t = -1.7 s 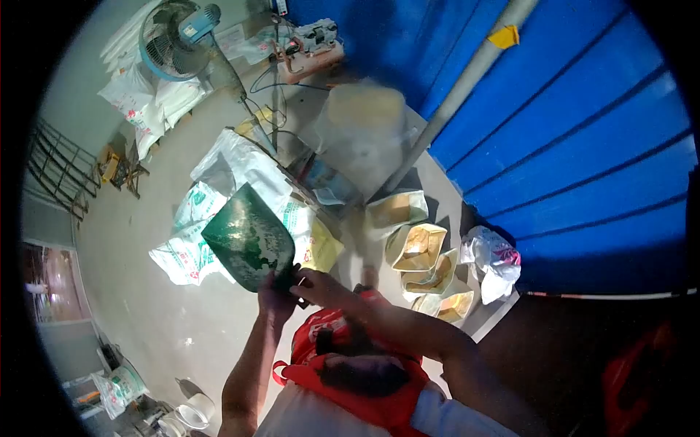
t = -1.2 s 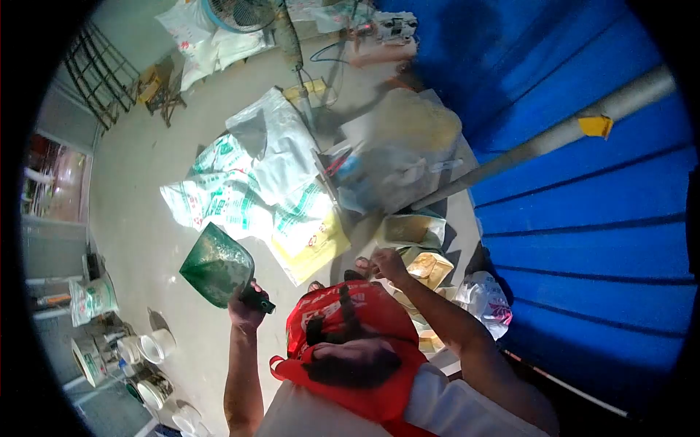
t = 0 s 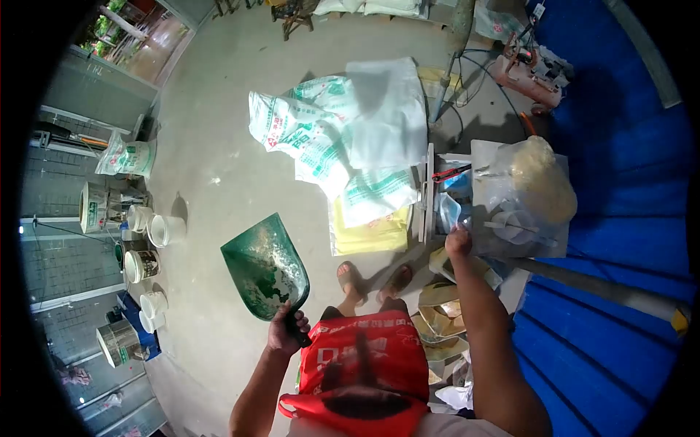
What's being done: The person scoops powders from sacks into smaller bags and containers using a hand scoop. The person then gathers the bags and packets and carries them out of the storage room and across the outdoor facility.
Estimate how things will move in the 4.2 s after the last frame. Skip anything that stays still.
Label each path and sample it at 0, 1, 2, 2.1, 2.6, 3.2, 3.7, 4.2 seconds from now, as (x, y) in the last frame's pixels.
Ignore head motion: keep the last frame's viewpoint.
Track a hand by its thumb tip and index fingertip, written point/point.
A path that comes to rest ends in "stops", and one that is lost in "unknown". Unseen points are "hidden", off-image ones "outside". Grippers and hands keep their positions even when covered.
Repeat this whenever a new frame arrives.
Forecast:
green hand scoop: (267, 270) (335, 300) (388, 411) (394, 395) (334, 321) (298, 335) (295, 347) (299, 351)
blue and white plastic packet: (448, 212) (325, 410) outside outside outside (411, 426) stops
left hand: (285, 303)/(295, 309) (343, 342)/(335, 344) (373, 433)/(373, 434) (375, 417)/(371, 419) (317, 339)/(313, 343) (292, 350)/(292, 358) (291, 361)/(290, 369) (293, 364)/(294, 372)
right hand: (454, 227)/(456, 229) (340, 422)/(348, 419) outside outside outside (419, 428)/(422, 429) stops

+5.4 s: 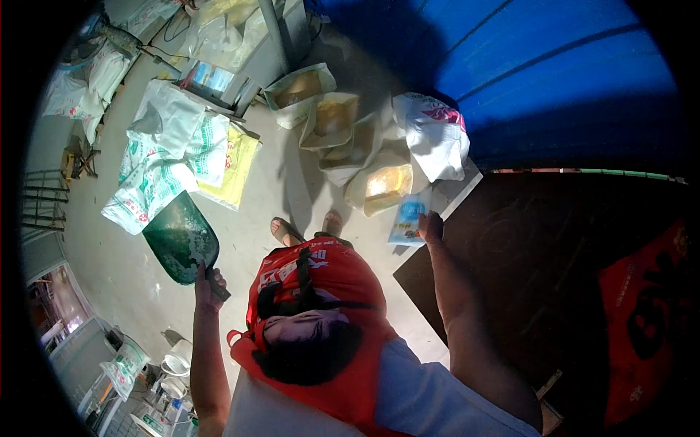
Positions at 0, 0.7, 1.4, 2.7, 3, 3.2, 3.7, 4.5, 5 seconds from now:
green hand scoop: (182, 239) (184, 250) (167, 276) (264, 349) (265, 369) (271, 369) (271, 386) (160, 390) (135, 386)
blue and white plastic packet: (409, 220) (370, 175) (223, 107) (235, 92) hidden hidden hidden hidden hidden
left hand: (201, 261)/(210, 268) (194, 267)/(204, 271) (167, 277)/(176, 277) (252, 353)/(254, 346) (253, 375)/(252, 369) (256, 376)/(253, 370) (248, 391)/(246, 385) (149, 394)/(149, 391) (124, 389)/(123, 386)
right hand: (418, 213)/(425, 218) (379, 195)/(380, 196) (228, 114)/(236, 114) (248, 155)/(249, 152) (236, 206)/(236, 202) (228, 214)/(227, 209) (142, 290)/(144, 290) (136, 305)/(134, 302) (98, 322)/(99, 321)

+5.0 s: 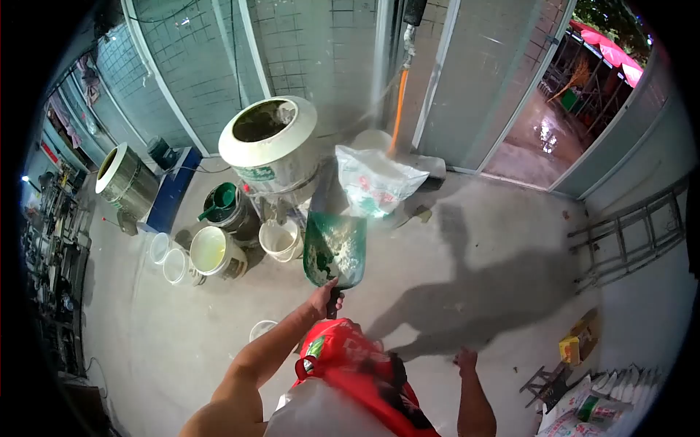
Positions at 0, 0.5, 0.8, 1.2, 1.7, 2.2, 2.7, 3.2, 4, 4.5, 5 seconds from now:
green hand scoop: (335, 251) (380, 174) (379, 186) (385, 200) (385, 200) (385, 200) (385, 200) hidden hidden hidden hidden
left hand: (337, 277)/(340, 289) (394, 176)/(398, 178) (394, 176)/(400, 178) (387, 180)/(388, 188) (352, 352)/(355, 353) (369, 418)/(371, 417) (357, 337)/(358, 340) (452, 216)/(449, 219) (546, 145)/(545, 148) (529, 177)/(530, 179) (532, 153)/(531, 154)
right hand: (461, 349)/(459, 348) (435, 348)/(438, 345) (429, 345)/(431, 345) (476, 293)/(476, 291) (473, 226)/(470, 226) (431, 278)/(425, 274) (483, 267)/(481, 265) (536, 252)/(535, 251) (560, 253)/(560, 254) (585, 200)/(583, 200) (566, 199)/(565, 201)

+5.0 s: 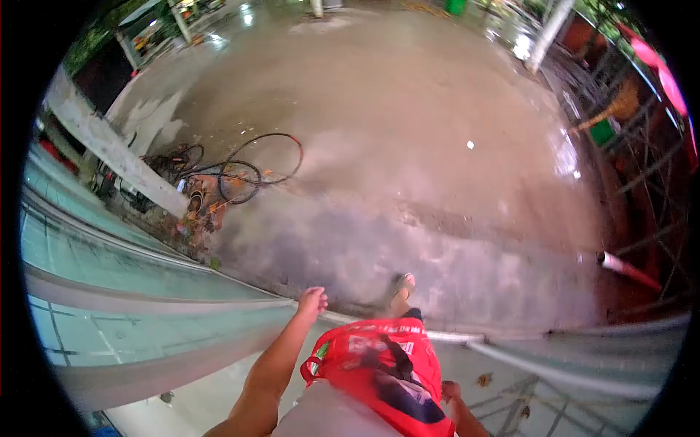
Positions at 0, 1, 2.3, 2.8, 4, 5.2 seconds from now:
left hand: (321, 290)/(322, 290) (305, 251)/(309, 253) (280, 90)/(280, 89) (276, 69)/(278, 67) (255, 44)/(256, 43) (245, 27)/(246, 27)
right hand: (441, 382)/(438, 384) (444, 223)/(446, 224) (383, 107)/(384, 107) (351, 58)/(351, 59) (306, 18)/(306, 19) (283, 7)/(283, 9)

